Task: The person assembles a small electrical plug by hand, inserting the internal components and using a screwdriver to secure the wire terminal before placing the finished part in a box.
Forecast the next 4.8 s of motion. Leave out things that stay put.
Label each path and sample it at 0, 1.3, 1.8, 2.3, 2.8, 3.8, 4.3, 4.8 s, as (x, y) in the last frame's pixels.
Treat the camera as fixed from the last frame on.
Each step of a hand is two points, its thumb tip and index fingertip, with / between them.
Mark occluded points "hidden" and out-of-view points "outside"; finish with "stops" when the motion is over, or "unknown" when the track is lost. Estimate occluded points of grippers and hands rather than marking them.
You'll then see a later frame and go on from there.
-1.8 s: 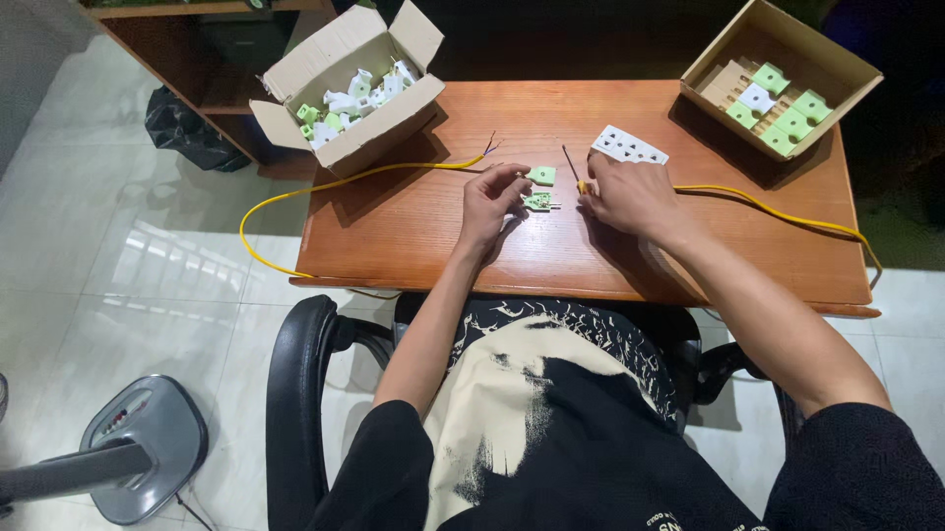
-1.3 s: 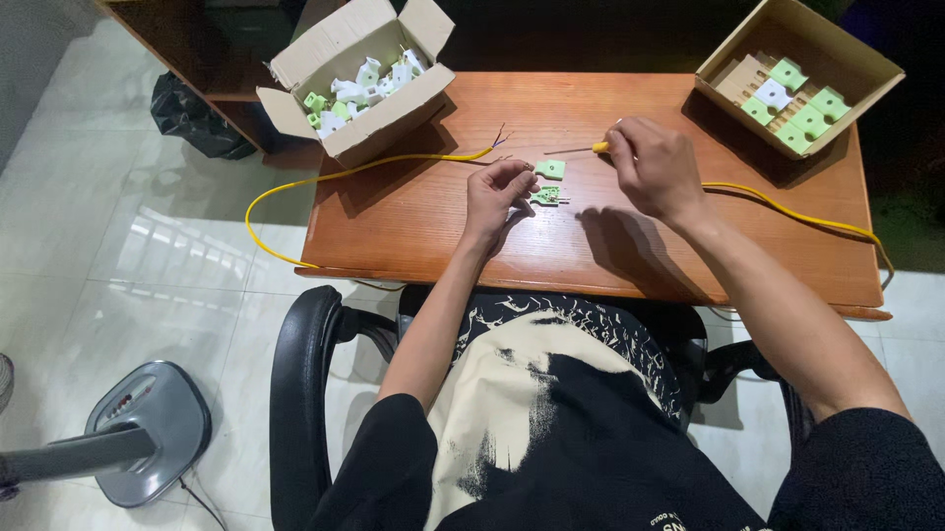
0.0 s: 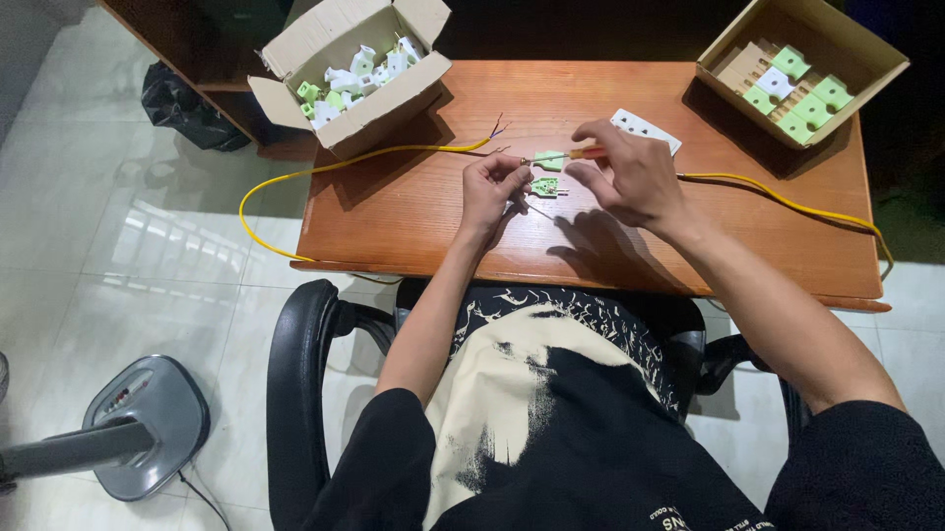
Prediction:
yellow-orange screwdriver: (573, 153) (590, 144) (590, 148) (609, 130) (614, 128) (604, 139) (601, 150) (590, 154)
metal plug pin: (561, 192) (561, 192) (561, 192) (561, 192) (561, 192) (548, 178) (540, 170) (538, 167)
left hand: (531, 166)/(526, 163) (536, 172)/(527, 171) (536, 171)/(530, 168) (524, 167)/(522, 164) (563, 201)/(563, 187) (563, 194)/(557, 195) (549, 178)/(543, 174) (538, 170)/(541, 155)
right hand: (567, 166)/(572, 137) (609, 154)/(587, 110) (594, 137)/(581, 131) (616, 115)/(610, 98) (618, 115)/(614, 96) (607, 128)/(604, 109) (595, 136)/(589, 129) (587, 143)/(583, 136)

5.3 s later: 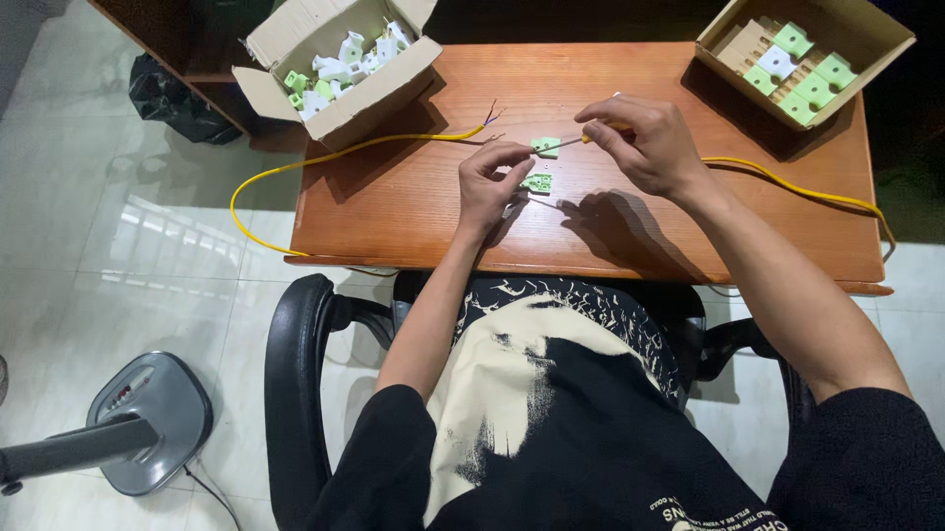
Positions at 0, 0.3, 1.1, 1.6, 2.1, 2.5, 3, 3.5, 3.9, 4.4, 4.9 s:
metal plug pin: (533, 153) (532, 154) (529, 155) (527, 160) (527, 162) (528, 164) (529, 164) (528, 165) (528, 165) (539, 165) (541, 173)
left hand: (533, 160)/(533, 151) (533, 160)/(532, 146) (535, 162)/(523, 134) (536, 167)/(521, 141) (537, 171)/(518, 149) (537, 170)/(510, 154) (540, 171)/(514, 153) (539, 172)/(512, 152) (539, 172)/(513, 151) (545, 171)/(538, 150) (549, 185)/(539, 168)
right hand: (584, 126)/(580, 120) (578, 132)/(574, 128) (582, 129)/(575, 127) (580, 141)/(577, 140) (587, 118)/(583, 134) (590, 119)/(584, 128) (587, 137)/(580, 105) (595, 115)/(582, 118) (592, 118)/(583, 121) (598, 156)/(602, 143) (551, 177)/(549, 171)

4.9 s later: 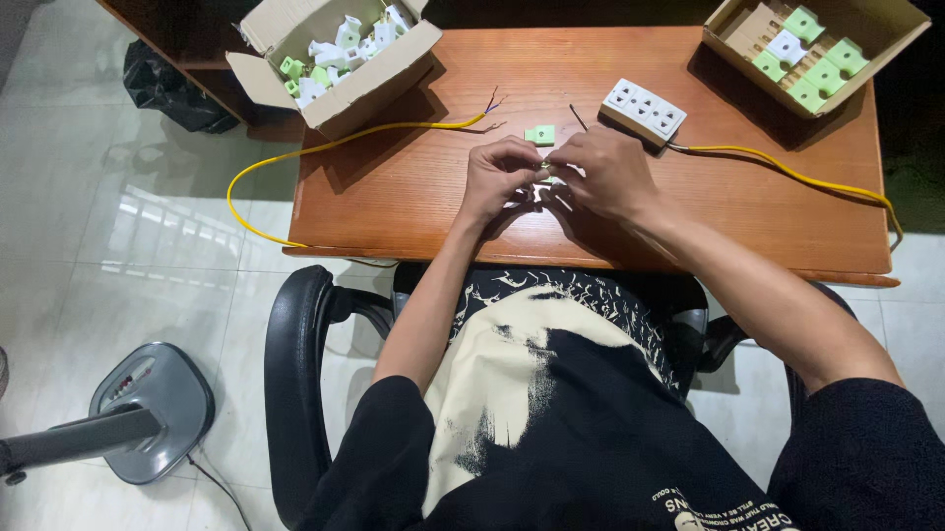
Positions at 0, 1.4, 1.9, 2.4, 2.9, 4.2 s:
yellow power cable: (388, 127) (383, 146) (387, 147) stops
left hand: (551, 175)/(542, 157) (539, 158)/(536, 146) (543, 164)/(543, 151) (545, 163)/(544, 148) (547, 172)/(543, 155) (552, 172)/(547, 157)

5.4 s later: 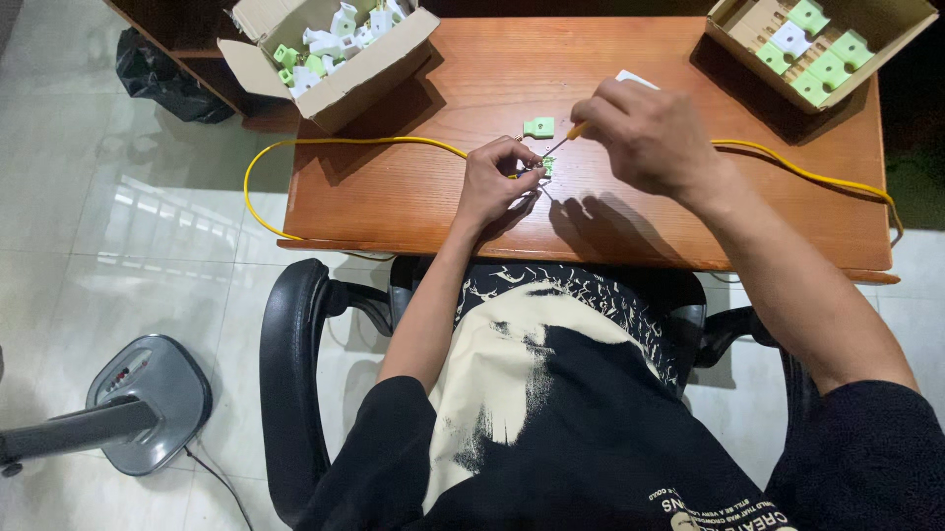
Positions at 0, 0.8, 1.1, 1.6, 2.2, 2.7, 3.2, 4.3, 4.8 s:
yellow-orange screwdriver: (574, 133) (568, 143) (573, 145) (575, 150) (560, 174) (557, 175) (554, 177) (551, 179) (559, 171)
metal plug pin: (539, 164) (541, 165) (542, 167) (546, 177) (545, 184) (544, 188) (544, 188) hidden hidden
left hand: (543, 170)/(537, 169) (543, 173)/(538, 168) (544, 174)/(539, 168) (546, 185)/(544, 174) (546, 197)/(540, 188) stops
right hand: (578, 124)/(581, 120) (554, 151)/(579, 114) (571, 149)/(575, 121) (578, 158)/(581, 135) (560, 179)/(569, 166) (545, 182)/(561, 159) (543, 177)/(561, 166) (541, 179)/(559, 162) (545, 175)/(574, 155)

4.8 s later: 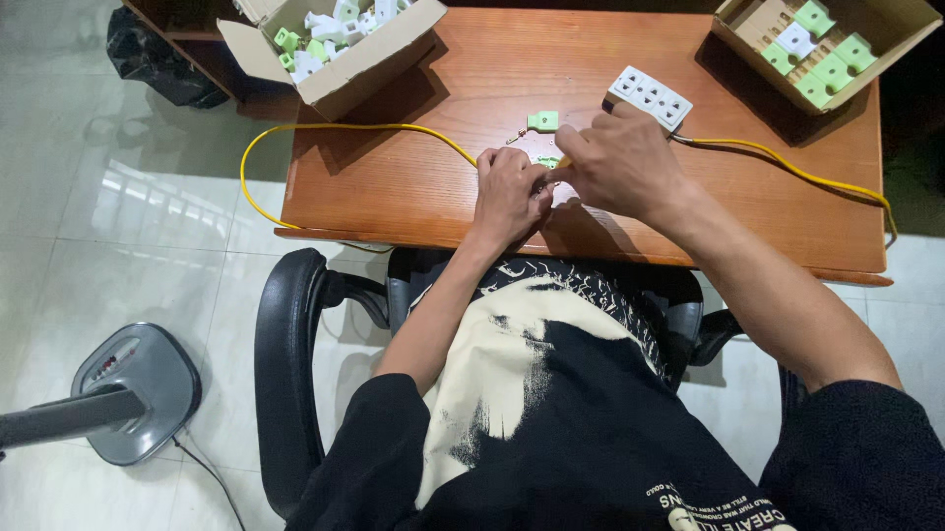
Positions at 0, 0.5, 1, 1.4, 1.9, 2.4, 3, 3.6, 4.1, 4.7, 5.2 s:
yellow-orange screwdriver: (563, 165) (557, 167) (560, 170) (616, 111) (631, 111) (615, 125) (607, 143) (651, 139) (624, 160) (611, 171) (608, 172)
metal plug pin: (517, 136) (517, 136) (517, 136) (517, 136) (523, 127) (555, 151) (560, 164) (585, 151) (572, 170) (565, 181) (563, 182)
left hand: (552, 188)/(545, 182) (550, 187)/(544, 182) (547, 188)/(545, 182) (550, 176)/(539, 162) (525, 134)/(526, 124) (563, 161)/(556, 135) (565, 163)/(550, 132) (526, 182)/(530, 162) (545, 185)/(548, 179) stops
right hand: (548, 169)/(578, 150) (545, 172)/(573, 159) (549, 172)/(578, 169) (594, 109)/(647, 119) (615, 116)/(650, 117) (608, 147)/(588, 107) (563, 162)/(556, 161) (590, 156)/(593, 141) (584, 173)/(582, 162) (575, 180)/(572, 169) (578, 182)/(573, 170)

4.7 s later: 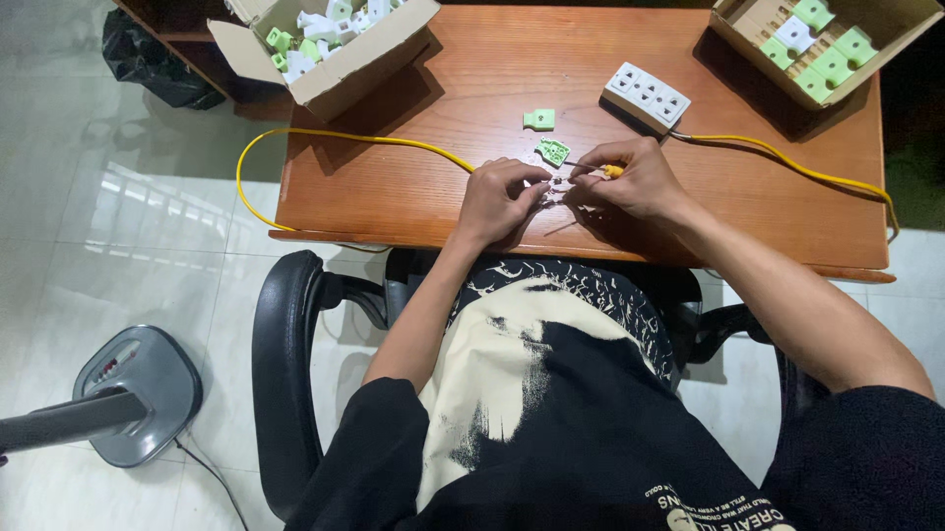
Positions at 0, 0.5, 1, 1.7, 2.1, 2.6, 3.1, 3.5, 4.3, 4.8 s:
yellow-orange screwdriver: (608, 170) (606, 171) (606, 170) (604, 170) (606, 169) (606, 171) (609, 171) (610, 165) (579, 181) (579, 194)

